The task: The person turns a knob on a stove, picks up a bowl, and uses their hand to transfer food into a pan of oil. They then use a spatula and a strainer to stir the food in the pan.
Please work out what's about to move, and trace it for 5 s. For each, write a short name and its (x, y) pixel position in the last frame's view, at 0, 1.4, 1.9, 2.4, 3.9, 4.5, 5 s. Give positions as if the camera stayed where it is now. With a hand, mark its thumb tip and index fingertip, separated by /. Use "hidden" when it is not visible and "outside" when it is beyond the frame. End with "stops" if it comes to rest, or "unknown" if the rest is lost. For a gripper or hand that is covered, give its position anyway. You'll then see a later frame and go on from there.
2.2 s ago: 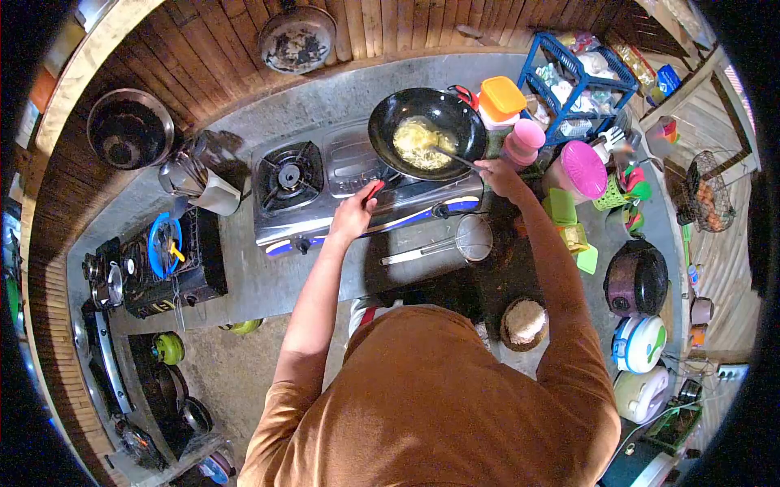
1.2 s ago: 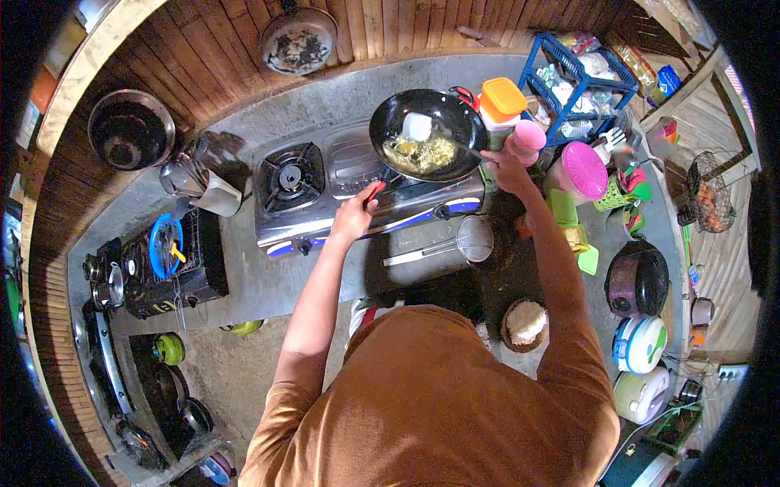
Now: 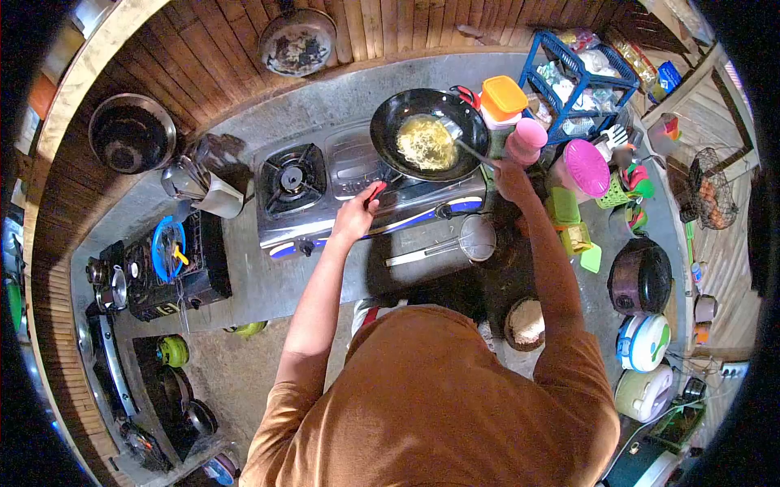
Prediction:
metal spatula with dark handle: (468, 149) (482, 132) (471, 133) (459, 167) (454, 152) (454, 141) (481, 136)
right hand: (498, 170)/(495, 160) (509, 155)/(506, 149) (504, 158)/(496, 147) (497, 177)/(493, 172) (492, 170)/(487, 163) (485, 158)/(479, 148) (508, 157)/(508, 147)

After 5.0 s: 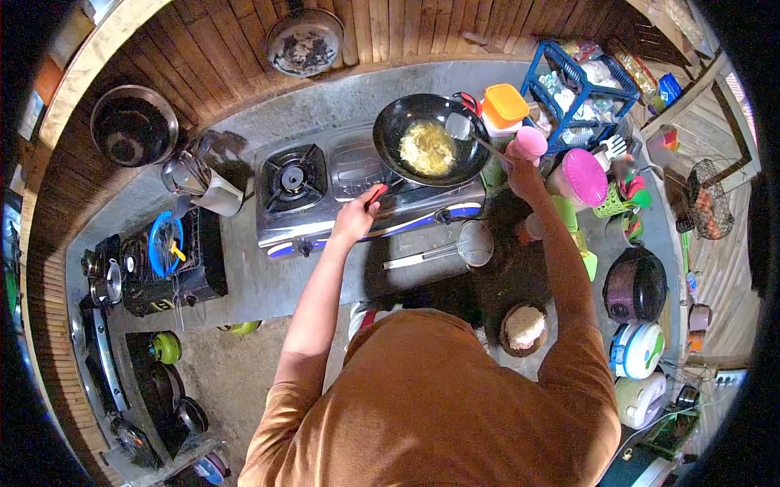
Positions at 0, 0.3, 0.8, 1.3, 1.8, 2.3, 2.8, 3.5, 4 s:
metal spatula with dark handle: (483, 142) (460, 162) (458, 144) (484, 138) (467, 147) (468, 154) (484, 123) stops
right hand: (508, 165)/(508, 155) (495, 179)/(489, 177) (484, 160)/(480, 148) (510, 164)/(506, 150) (498, 175)/(493, 164) (497, 175)/(492, 168) (513, 158)/(507, 142) (515, 154)/(511, 139) (516, 148)/(519, 146)

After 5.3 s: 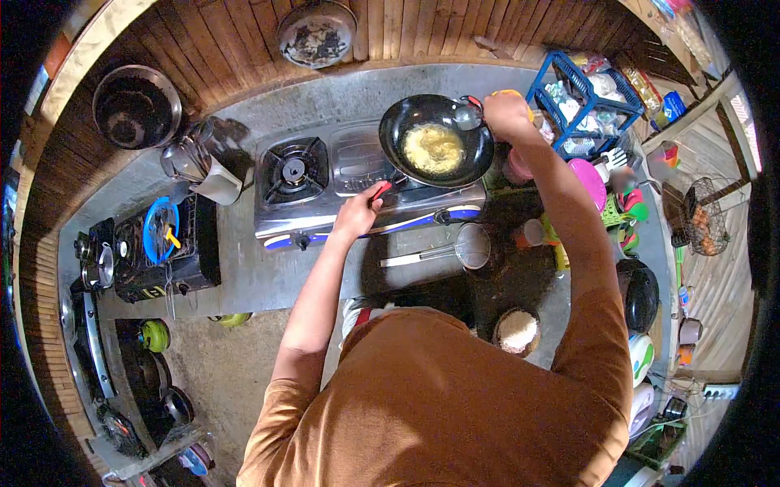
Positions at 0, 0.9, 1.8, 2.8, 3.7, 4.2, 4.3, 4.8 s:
metal spatula with dark handle: (477, 116) (449, 150) (446, 169) (489, 138) (490, 146) (456, 179) (452, 165) (474, 148)
right hand: (492, 111)/(493, 111) (475, 161)/(475, 156) (467, 201)/(469, 193) (515, 170)/(511, 157) (513, 178)/(516, 171) (485, 196)/(482, 190) (481, 190)/(478, 183) (498, 169)/(496, 163)

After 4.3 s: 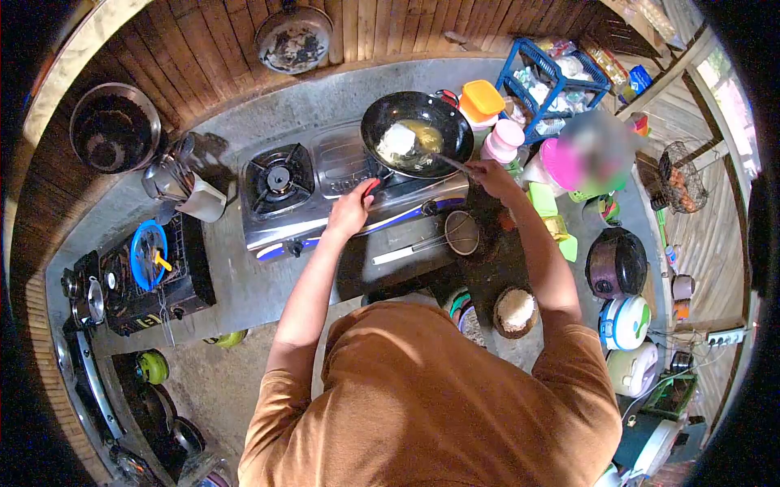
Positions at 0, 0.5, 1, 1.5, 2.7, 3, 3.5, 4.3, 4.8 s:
metal spatula with dark handle: (436, 156) (454, 139) (447, 146) (434, 172) (462, 129) (462, 147) (458, 134) (451, 137) (457, 160)
right hand: (467, 176)/(463, 170) (478, 156)/(476, 150) (483, 165)/(475, 153) (474, 203)/(462, 184) (491, 160)/(488, 150) (485, 168)/(485, 163) (487, 164)/(484, 150) (481, 161)/(479, 151) (490, 171)/(484, 164)

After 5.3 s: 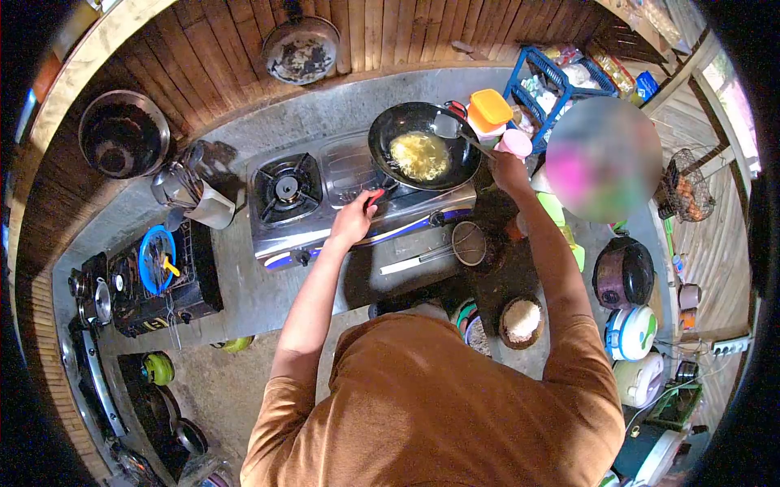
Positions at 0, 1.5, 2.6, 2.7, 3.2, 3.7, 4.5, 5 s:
metal spatula with dark handle: (472, 141) (457, 160) (460, 189) (451, 186) (475, 152) (449, 163) (442, 158) (472, 156)
right hand: (491, 164)/(492, 159) (479, 192)/(472, 172) (493, 211)/(487, 195) (487, 213)/(479, 196) (491, 181)/(489, 166) (477, 185)/(473, 184) (473, 177)/(466, 177) (497, 175)/(494, 167)

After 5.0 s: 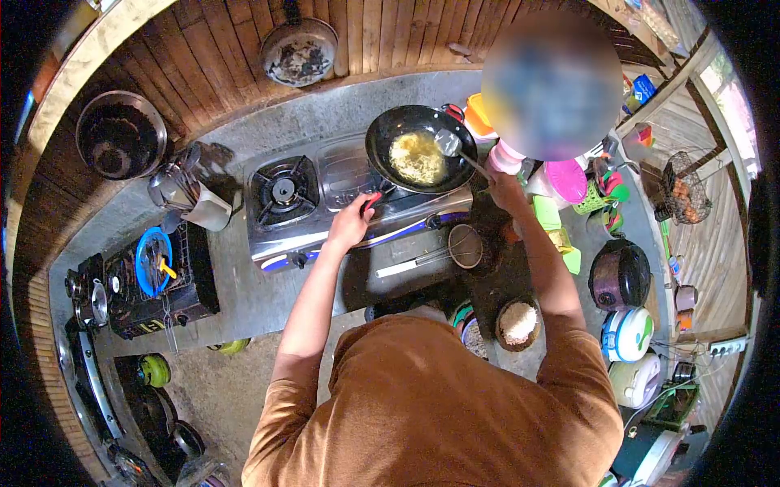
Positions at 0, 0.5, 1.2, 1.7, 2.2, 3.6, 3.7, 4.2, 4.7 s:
metal spatula with dark handle: (469, 159) (450, 152) (432, 163) (473, 158) (447, 164) (452, 181) (442, 177) (471, 167) (458, 150)
right hand: (494, 178)/(491, 170) (475, 176)/(471, 169) (466, 175)/(459, 174) (501, 178)/(493, 166) (478, 184)/(471, 178) (483, 198)/(481, 190) (478, 197)/(475, 190) (494, 189)/(498, 179) (484, 175)/(485, 171)

